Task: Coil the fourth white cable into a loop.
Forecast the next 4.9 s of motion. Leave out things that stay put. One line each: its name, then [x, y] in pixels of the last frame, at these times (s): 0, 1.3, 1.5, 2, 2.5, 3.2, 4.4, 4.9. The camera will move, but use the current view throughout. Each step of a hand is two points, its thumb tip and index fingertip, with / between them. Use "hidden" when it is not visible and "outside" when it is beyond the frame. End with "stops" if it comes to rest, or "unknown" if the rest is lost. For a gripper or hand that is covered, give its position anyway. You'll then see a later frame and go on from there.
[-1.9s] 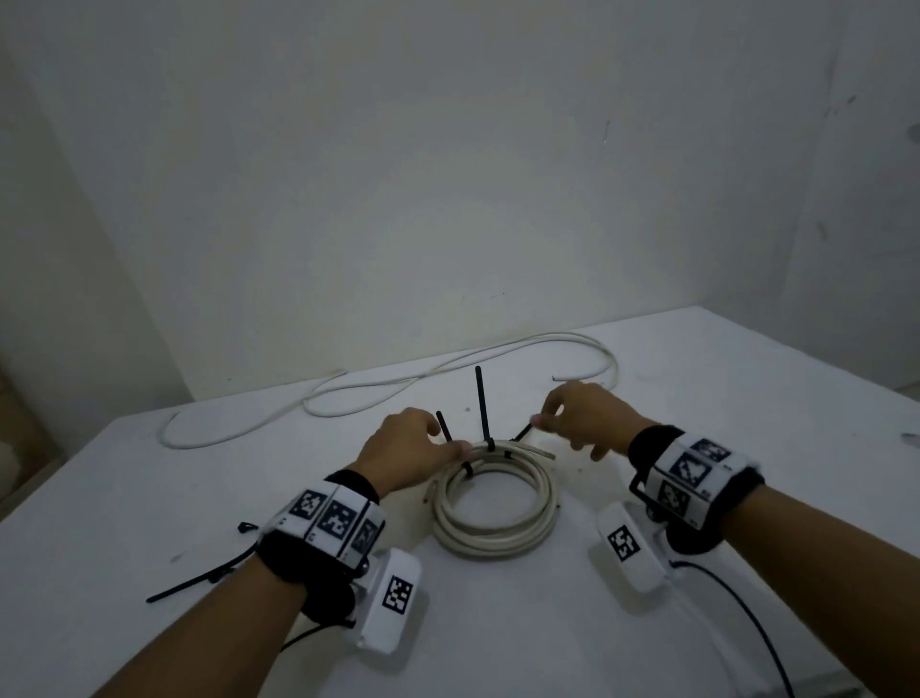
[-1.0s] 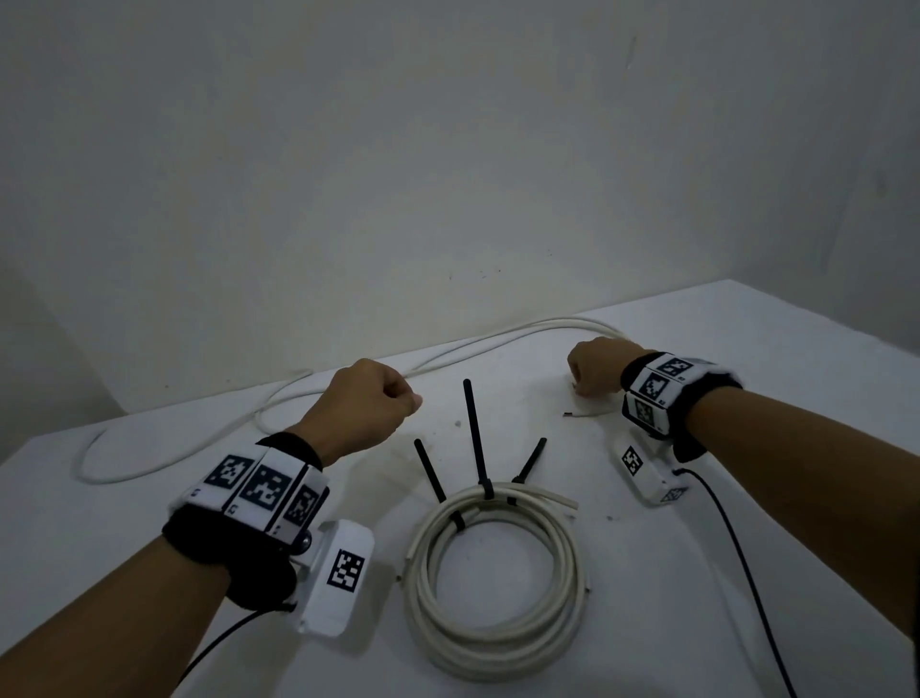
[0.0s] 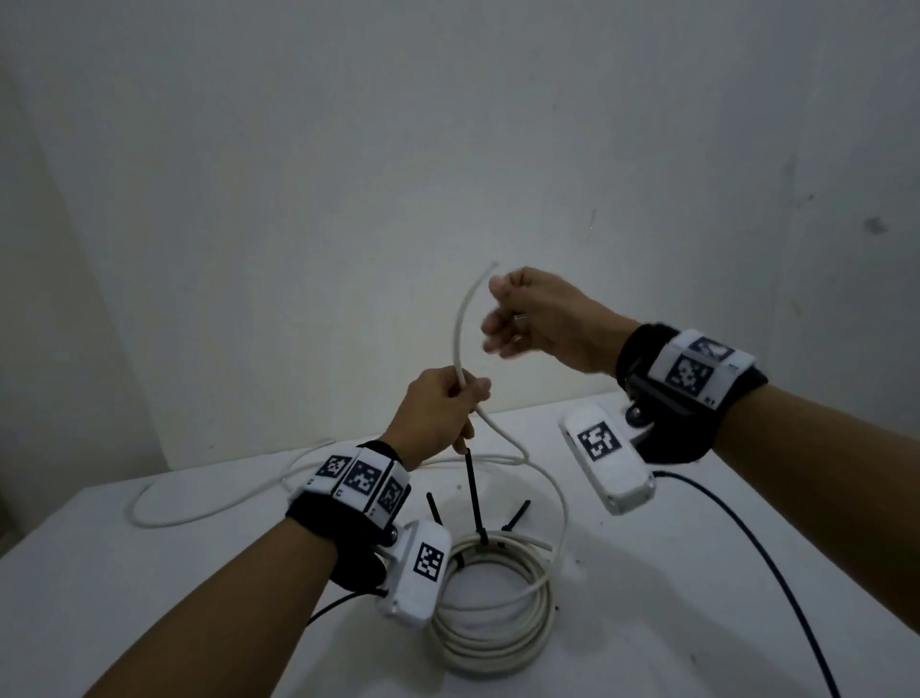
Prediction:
white cable (fourth): [482, 413] [442, 440] [465, 428] [468, 432] [477, 428] [423, 319] [281, 283] [274, 306]
white cable (fifth): [553, 486] [553, 486] [553, 486] [537, 449] [459, 560] stops
left hand: [486, 379]/[482, 399] [393, 341]/[410, 380] [406, 335]/[419, 373] [407, 340]/[421, 372] [412, 337]/[425, 371] [348, 346]/[349, 396] [153, 293]/[199, 333] [134, 365]/[172, 380]
right hand: [493, 280]/[498, 300] [547, 430]/[553, 428] [536, 441]/[516, 442] [548, 527]/[556, 523] [547, 421]/[549, 417] [471, 316]/[472, 329] [391, 397]/[392, 419] [382, 368]/[361, 415]

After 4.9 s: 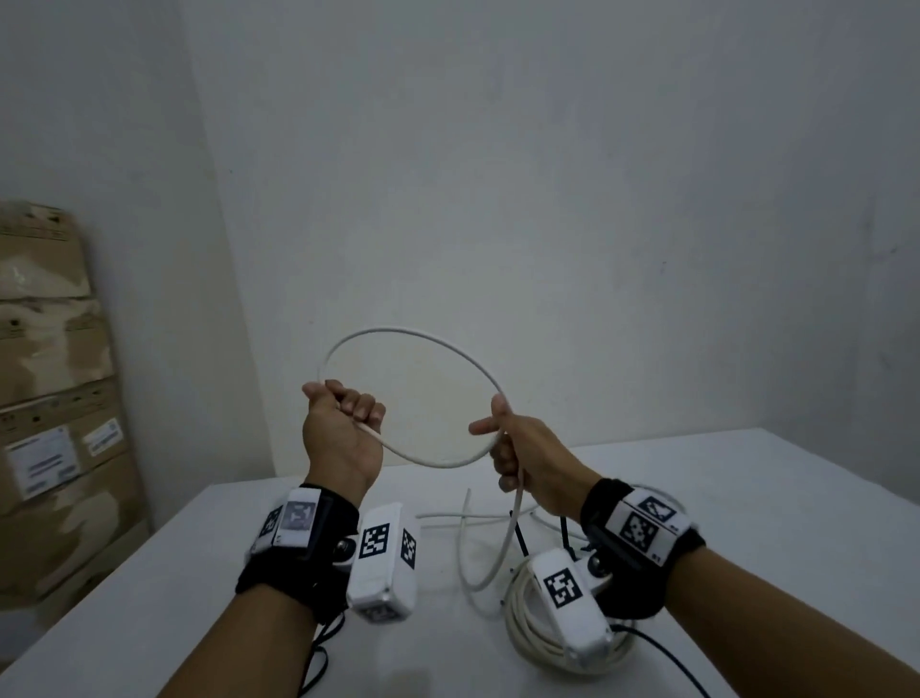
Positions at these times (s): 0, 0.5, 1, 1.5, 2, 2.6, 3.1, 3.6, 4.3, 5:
white cable (fourth): [424, 338] [429, 340] [441, 396] [408, 443] [403, 470] [386, 462] [364, 506] [410, 492] [452, 536] [447, 502]
left hand: [308, 379]/[338, 391] [402, 447]/[345, 438] [441, 426]/[464, 447] [392, 426]/[421, 428] [365, 434]/[397, 441] [335, 404]/[342, 411] [321, 448]/[316, 455] [381, 461]/[378, 481] [412, 451]/[438, 502] [403, 454]/[414, 467]
right hand: [492, 392]/[472, 430] [477, 366]/[475, 402] [462, 358]/[443, 385] [424, 482]/[404, 463] [440, 509]/[415, 499] [439, 571]/[470, 593] [475, 488]/[470, 498] [482, 459]/[472, 438] [484, 476]/[458, 452] [498, 444]/[505, 441]

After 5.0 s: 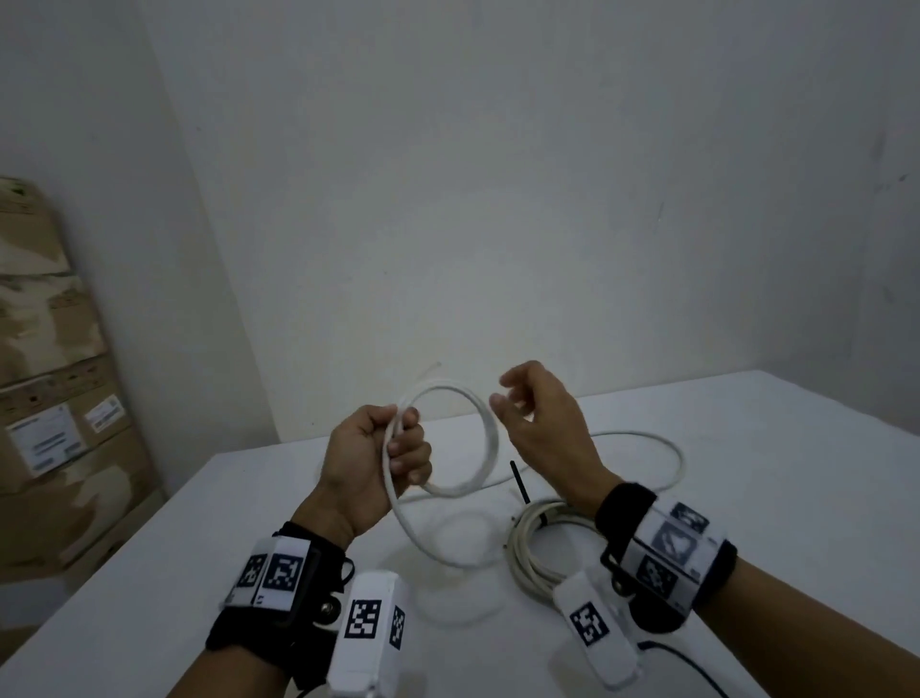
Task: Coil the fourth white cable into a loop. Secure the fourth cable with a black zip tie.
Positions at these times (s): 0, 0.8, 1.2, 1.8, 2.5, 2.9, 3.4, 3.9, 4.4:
white cable (fourth): [443, 453] [398, 437] [422, 459] [441, 468] [454, 500] [449, 516] [434, 513] [396, 533] [283, 550]
left hand: [396, 409]/[407, 420] [343, 399]/[351, 406] [383, 411]/[396, 414] [394, 434]/[396, 455] [412, 452]/[445, 436] [408, 446]/[423, 466] [390, 458]/[395, 464] [356, 469]/[391, 497] [268, 478]/[279, 515]
right hand: [492, 394]/[499, 391] [472, 434]/[444, 442] [469, 423]/[448, 461] [482, 396]/[454, 415] [458, 428]/[454, 457] [437, 437]/[439, 416] [425, 464]/[438, 460] [394, 467]/[394, 477] [313, 492]/[330, 483]

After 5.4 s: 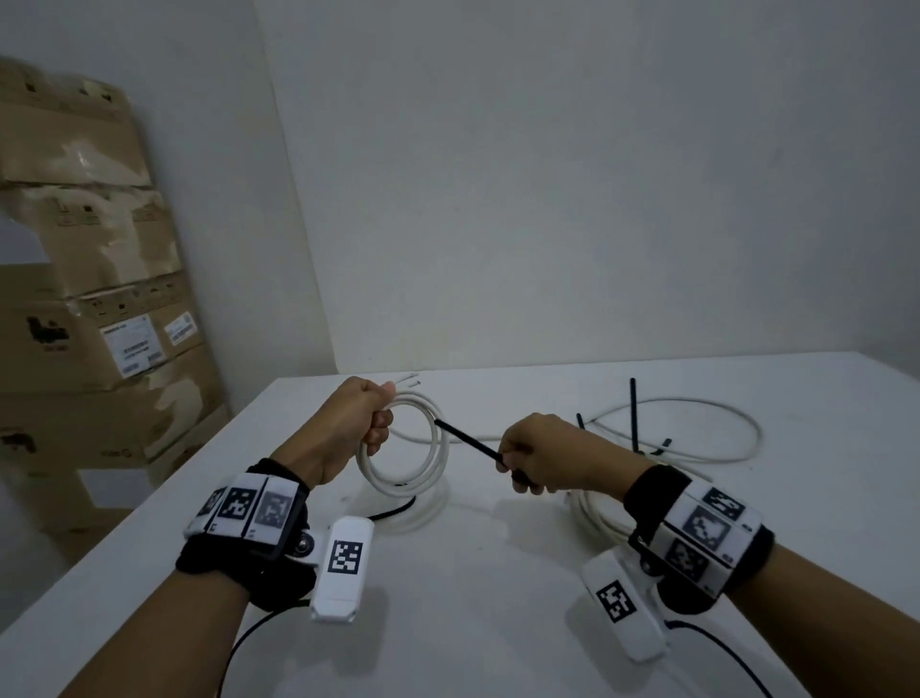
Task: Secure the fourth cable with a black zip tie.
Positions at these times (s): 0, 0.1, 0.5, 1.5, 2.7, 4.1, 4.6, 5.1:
white cable (fourth): [404, 445] [430, 436] [529, 462] [557, 484] [563, 478] [565, 496] [590, 513] [595, 514]
black zip tie: [471, 442] [499, 425] [563, 437] [586, 391] [598, 399] [596, 428] [609, 427] [605, 428]
left hand: [391, 381]/[377, 400] [417, 375]/[408, 394] [538, 381]/[529, 400] [560, 394]/[566, 402] [574, 394]/[575, 412] [574, 419]/[571, 436] [588, 413]/[590, 423] [590, 408]/[595, 425]
right hand: [512, 450]/[505, 472] [528, 443]/[520, 464] [548, 441]/[536, 447] [595, 419]/[580, 440] [588, 398]/[578, 426] [586, 412]/[574, 408] [581, 397]/[601, 405] [576, 394]/[593, 403]

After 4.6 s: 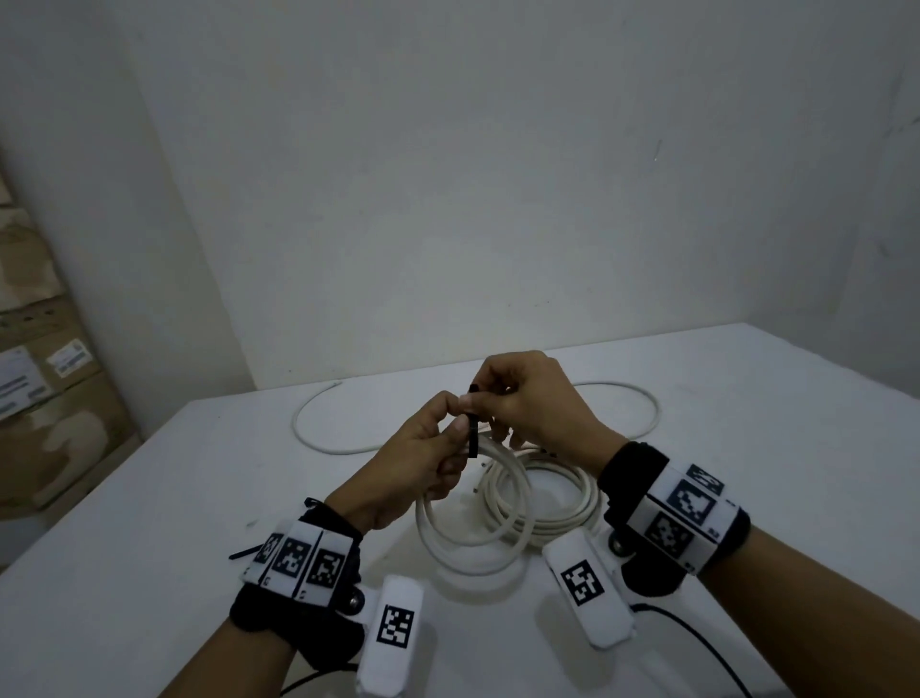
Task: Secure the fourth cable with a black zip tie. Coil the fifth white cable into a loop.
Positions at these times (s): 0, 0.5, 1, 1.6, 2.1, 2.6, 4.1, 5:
white cable (fourth): [473, 511] [477, 512] [487, 520] [478, 516] [481, 522] [488, 443] [540, 467] [543, 489]
black zip tie: [473, 427] [468, 429] [472, 404] [464, 393] [473, 392] [429, 355] [531, 384] [532, 407]
left hand: [468, 412]/[472, 422] [469, 408]/[476, 424] [474, 437]/[485, 442] [481, 426]/[483, 440] [499, 419]/[489, 430] [454, 359]/[472, 398] [511, 428]/[505, 426] [509, 404]/[489, 410]
right hand: [458, 398]/[479, 404] [456, 395]/[471, 403] [462, 355]/[481, 367] [450, 343]/[469, 353] [463, 344]/[479, 356] [501, 394]/[499, 399] [548, 411]/[540, 419] [570, 413]/[573, 414]

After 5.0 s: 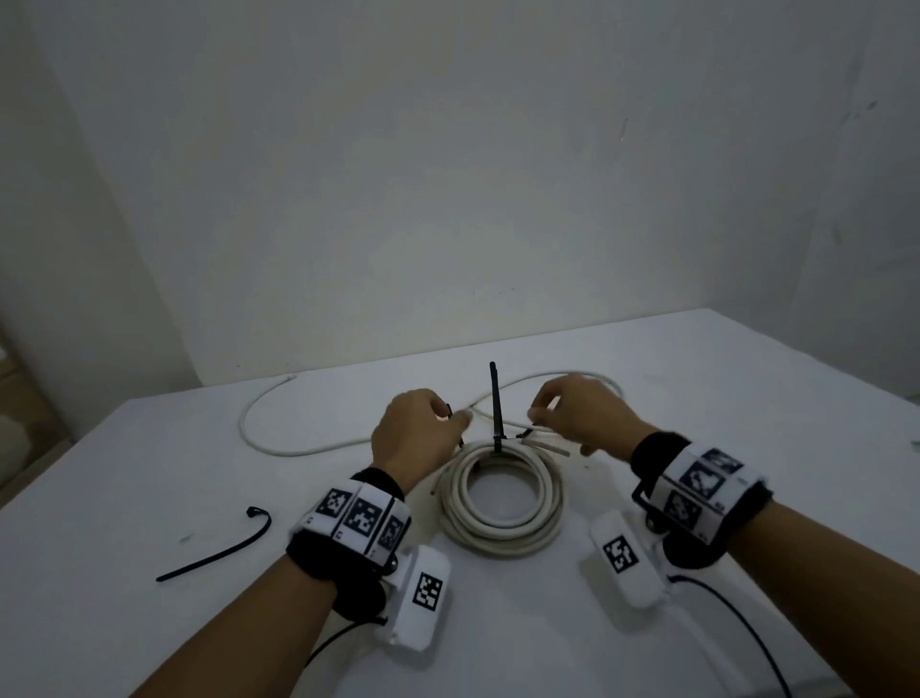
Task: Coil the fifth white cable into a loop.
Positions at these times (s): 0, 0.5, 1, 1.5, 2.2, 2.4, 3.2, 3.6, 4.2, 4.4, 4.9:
white cable (fifth): [525, 379] [532, 368] [529, 260] [397, 219] [380, 74] [327, 157] [286, 200] [282, 168] [331, 291] [344, 343] [370, 302]
left hand: [467, 401]/[447, 407] [427, 381]/[423, 395] [418, 312]/[384, 249] [267, 245]/[290, 261] [306, 195]/[325, 199] [335, 180]/[354, 180] [325, 213]/[342, 219] [354, 260]/[372, 270] [358, 315]/[374, 335] [392, 313]/[397, 332] [353, 319]/[369, 333]
right hand: [531, 408]/[536, 409] [578, 422]/[587, 419] [472, 245]/[487, 249] [528, 276]/[541, 282] [467, 210]/[458, 253] [410, 246]/[404, 249] [386, 322]/[371, 328] [369, 340]/[413, 343] [455, 271]/[455, 282] [430, 331]/[417, 277] [469, 222]/[453, 238]

